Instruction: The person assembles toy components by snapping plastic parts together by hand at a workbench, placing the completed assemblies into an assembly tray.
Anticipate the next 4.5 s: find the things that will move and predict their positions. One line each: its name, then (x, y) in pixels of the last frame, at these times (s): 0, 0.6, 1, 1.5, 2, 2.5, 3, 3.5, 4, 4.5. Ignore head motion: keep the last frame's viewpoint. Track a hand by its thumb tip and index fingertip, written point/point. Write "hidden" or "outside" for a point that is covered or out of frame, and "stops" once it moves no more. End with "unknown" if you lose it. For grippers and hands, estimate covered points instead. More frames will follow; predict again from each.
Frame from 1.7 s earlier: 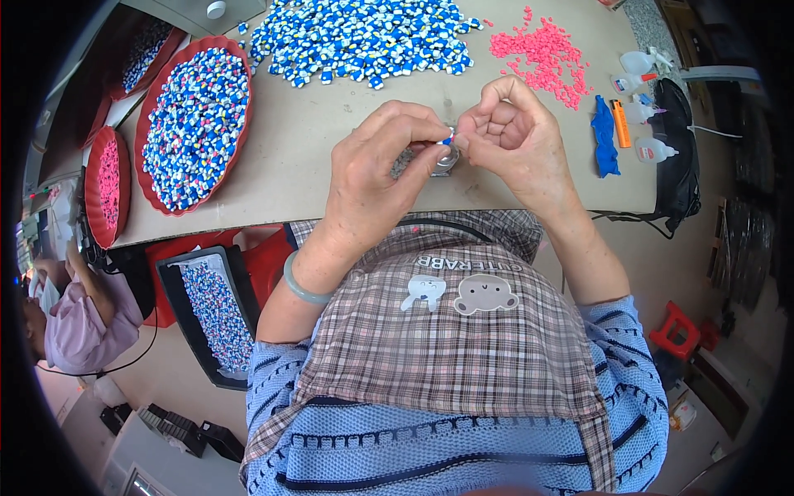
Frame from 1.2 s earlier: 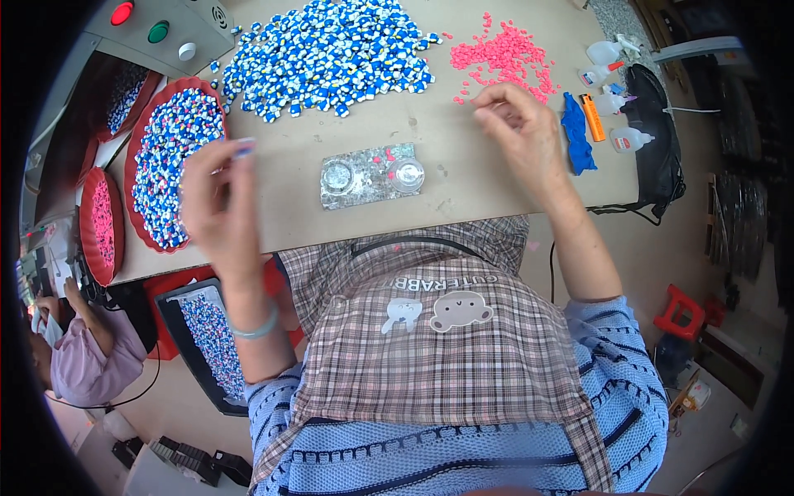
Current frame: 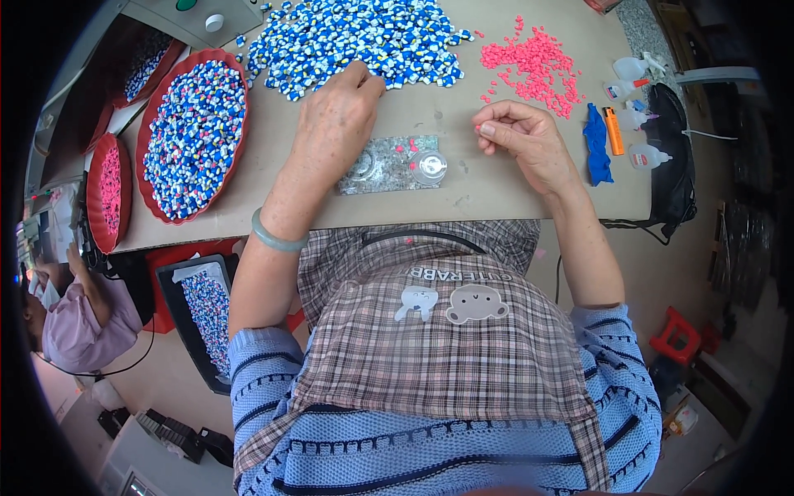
blue and white toy body: hidden (369, 93) (354, 109) (406, 140) (433, 158) (417, 156) hidden hidden hidden hidden
small pink plastic part: (478, 128) (465, 158) (450, 166) (452, 163) (444, 159) (423, 155) hidden hidden hidden hidden
left hand: (369, 97)/(373, 93) (363, 95)/(372, 89) (347, 115)/(359, 99) (400, 148)/(402, 127) (433, 167)/(433, 150) (407, 161)/(411, 149) (292, 110)/(294, 91) (435, 77)/(440, 70) (404, 69)/(415, 61) (377, 77)/(394, 64)
right hand: (482, 127)/(473, 121) (469, 153)/(477, 134) (452, 163)/(473, 147) (455, 160)/(476, 136) (451, 155)/(476, 131) (444, 149)/(467, 143) (501, 109)/(504, 103) (495, 121)/(502, 114) (494, 124)/(496, 117) (482, 117)/(483, 115)

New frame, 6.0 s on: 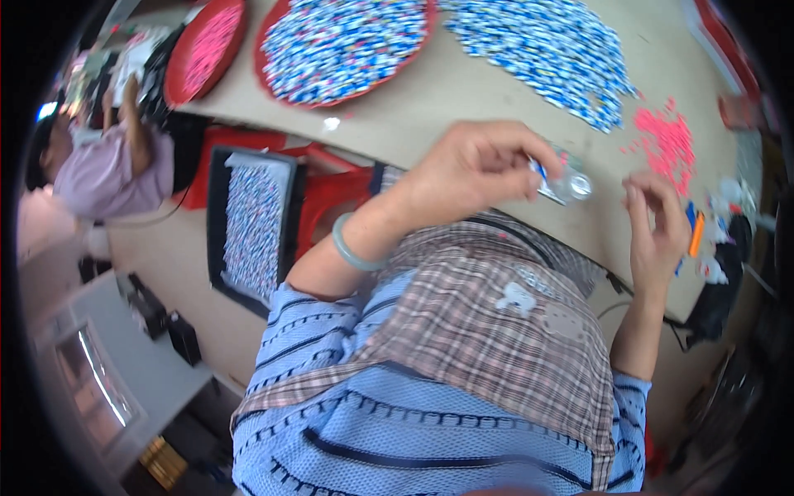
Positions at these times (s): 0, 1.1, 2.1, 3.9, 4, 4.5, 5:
blue and white toy body: (540, 171) (344, 183) hidden (537, 195) (537, 196) (549, 192) (536, 174)
small pink plastic part: hidden hidden (449, 182) (589, 196) (588, 192) (589, 194) (583, 191)
left hand: (536, 186)/(553, 173) (338, 181)/(343, 173) (437, 182)/(440, 172) (530, 200)/(547, 189) (530, 197)/(547, 187) (541, 201)/(555, 179) (528, 181)/(542, 164)
right hand: (633, 191)/(633, 181) (360, 117)/(369, 112) (456, 178)/(448, 185) (595, 195)/(589, 204) (592, 192)/(588, 201) (598, 193)/(594, 200) (593, 199)/(593, 185)

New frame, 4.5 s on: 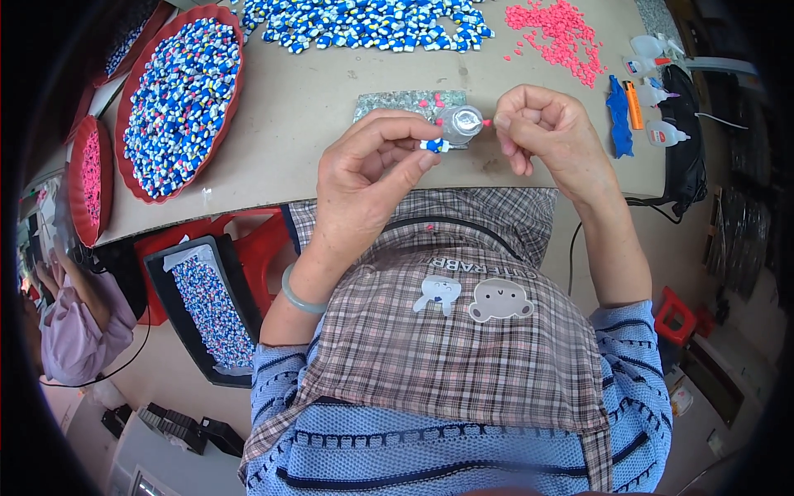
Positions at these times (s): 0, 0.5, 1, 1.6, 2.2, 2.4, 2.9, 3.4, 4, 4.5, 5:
blue and white toy body: (435, 145) (412, 134) (413, 141) (428, 141) (449, 150) (447, 152) (450, 157) (447, 183) (451, 183) (447, 183) (441, 176)
small pink plastic part: (486, 123) (481, 122) (481, 124) (502, 129) (461, 150) (456, 150) (456, 168) (455, 187) (460, 185) (455, 183) hidden
left hand: (432, 159)/(435, 129) (409, 146)/(413, 120) (409, 152)/(413, 128) (423, 153)/(427, 124) (444, 161)/(445, 133) (441, 158)/(444, 137) (440, 164)/(441, 154) (441, 191)/(442, 173) (447, 194)/(447, 173) (446, 194)/(444, 175) (419, 184)/(417, 176)
right hand: (496, 116)/(496, 126) (497, 125)/(491, 111) (480, 131)/(479, 116) (501, 133)/(505, 124) (472, 155)/(481, 144) (469, 153)/(477, 142) (460, 160)/(468, 147) (460, 189)/(472, 178) (466, 188)/(473, 182) (461, 189)/(465, 180) (437, 184)/(433, 173)

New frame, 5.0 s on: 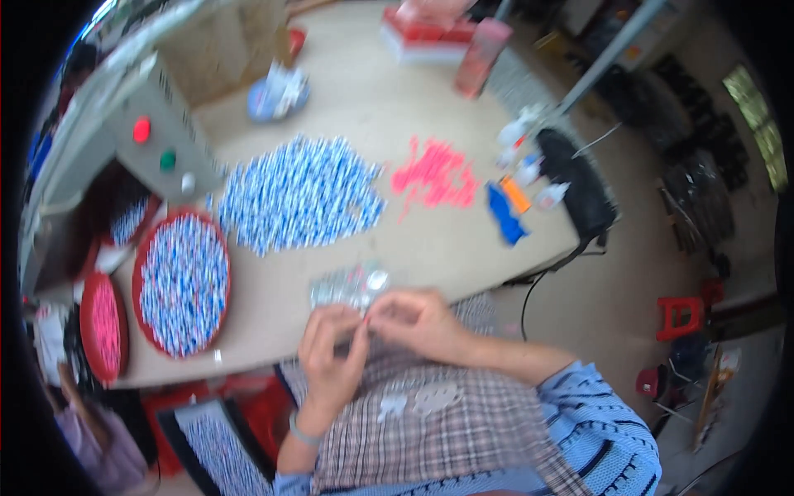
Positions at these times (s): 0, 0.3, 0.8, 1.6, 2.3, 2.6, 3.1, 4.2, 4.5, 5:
blue and white toy body: (371, 317) (368, 315) (369, 325) (366, 322) (367, 321) (370, 325) (374, 326) (384, 332) (391, 323) (396, 326)
small pink plastic part: hidden hidden hidden hidden (388, 318) (384, 325) hidden hidden (395, 328) (399, 330)
left hand: (361, 326)/(356, 321) (365, 330)/(364, 326) (364, 338)/(368, 334) (363, 335)/(363, 332) (365, 331)/(359, 315) (367, 334)/(362, 318) (372, 331)/(370, 320) (379, 338)/(379, 326) (384, 331)/(381, 307) (388, 329)/(391, 311)
right hand: (374, 322)/(370, 316) (368, 325)/(369, 323) (371, 329)/(370, 325) (368, 331)/(369, 330) (389, 322)/(392, 319) (385, 329)/(390, 325) (382, 329)/(386, 326) (388, 336)/(409, 319) (390, 337)/(422, 320) (477, 266)/(481, 253)

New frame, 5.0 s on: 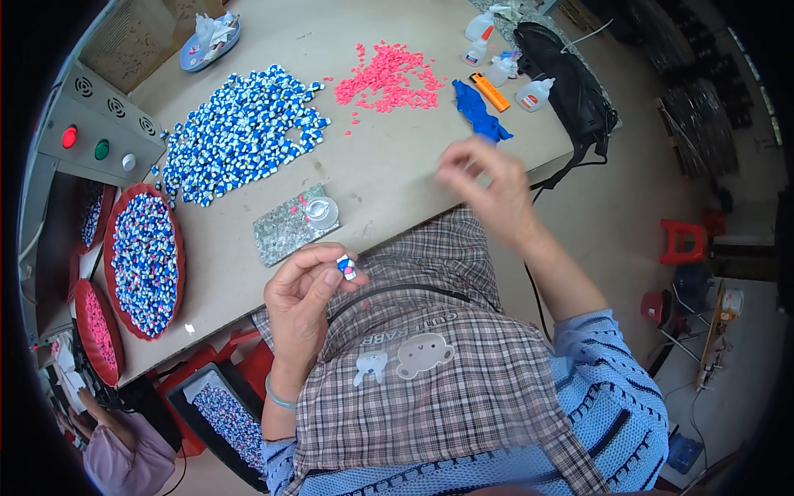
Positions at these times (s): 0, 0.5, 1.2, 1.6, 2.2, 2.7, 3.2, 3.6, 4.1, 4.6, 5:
blue cloth: (479, 112) (479, 120) (425, 221) (450, 190) (450, 177) (462, 115) (476, 122) stops
blue and white toy body: (346, 265) (409, 230) (425, 236) (422, 227) (417, 234) (386, 256) hidden hidden hidden hidden hidden
small pink plastic part: (350, 270) (417, 234) (424, 234) (428, 235) hidden hidden hidden hidden hidden hidden hidden
blue and white toy body: hidden hidden hidden hidden hidden hidden hidden hidden (330, 119) (274, 179) (283, 201)
small pink plastic part: hidden hidden hidden hidden hidden hidden hidden hidden hidden (364, 161) (355, 182)
left hand: (336, 271)/(339, 248) (412, 245)/(407, 213) (425, 244)/(411, 195) (427, 237)/(403, 188) (419, 248)/(415, 212) (388, 272)/(396, 247) (153, 293)/(144, 282) (250, 181)/(252, 160) (316, 135)/(323, 126) (268, 181)/(271, 161) (285, 212)/(278, 188)
right hand: (443, 182)/(447, 165) (484, 129)/(482, 117) (435, 236)/(429, 220) (460, 205)/(460, 184) (465, 190)/(466, 179) (451, 126)/(448, 114) (358, 130)/(360, 124) (372, 135)/(375, 132) (374, 144)/(365, 141) (367, 158)/(359, 155) (358, 181)/(353, 175)

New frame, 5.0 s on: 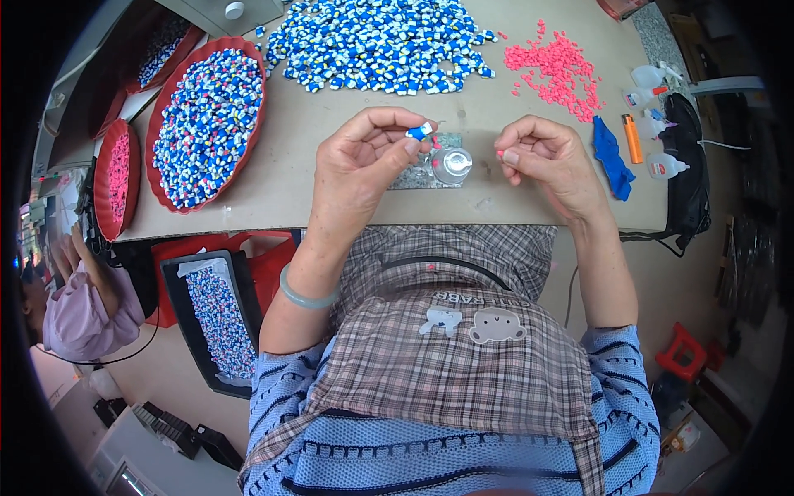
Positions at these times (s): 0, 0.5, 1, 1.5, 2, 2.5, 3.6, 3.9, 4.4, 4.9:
blue and white toy body: (421, 131) (421, 146) (418, 151) (446, 168) (458, 177) (456, 169) hidden hidden hidden hidden
small pink plastic part: (500, 154) (482, 165) (478, 163) (474, 168) (470, 170) (466, 172) hidden hidden hidden hidden
blue and white toy body: hidden hidden hidden hidden hidden hidden hidden hidden (444, 63) (417, 150)
small pink plastic part: hidden hidden hidden hidden hidden hidden hidden hidden (515, 139) (511, 167)
left hand: (417, 144)/(420, 115) (412, 151)/(417, 124) (411, 158)/(420, 137) (445, 174)/(449, 153) (452, 182)/(458, 167) (457, 181)/(461, 161) (445, 73)/(463, 61) (485, 75)/(494, 73) (436, 63)/(452, 56) (428, 156)/(437, 136)
right hand: (505, 154)/(501, 145) (484, 164)/(503, 147) (479, 165)/(501, 142) (479, 166)/(506, 145) (470, 169)/(499, 158) (479, 167)/(505, 161) (529, 106)/(532, 103) (533, 120)/(533, 120) (520, 139)/(512, 131) (517, 166)/(528, 152)

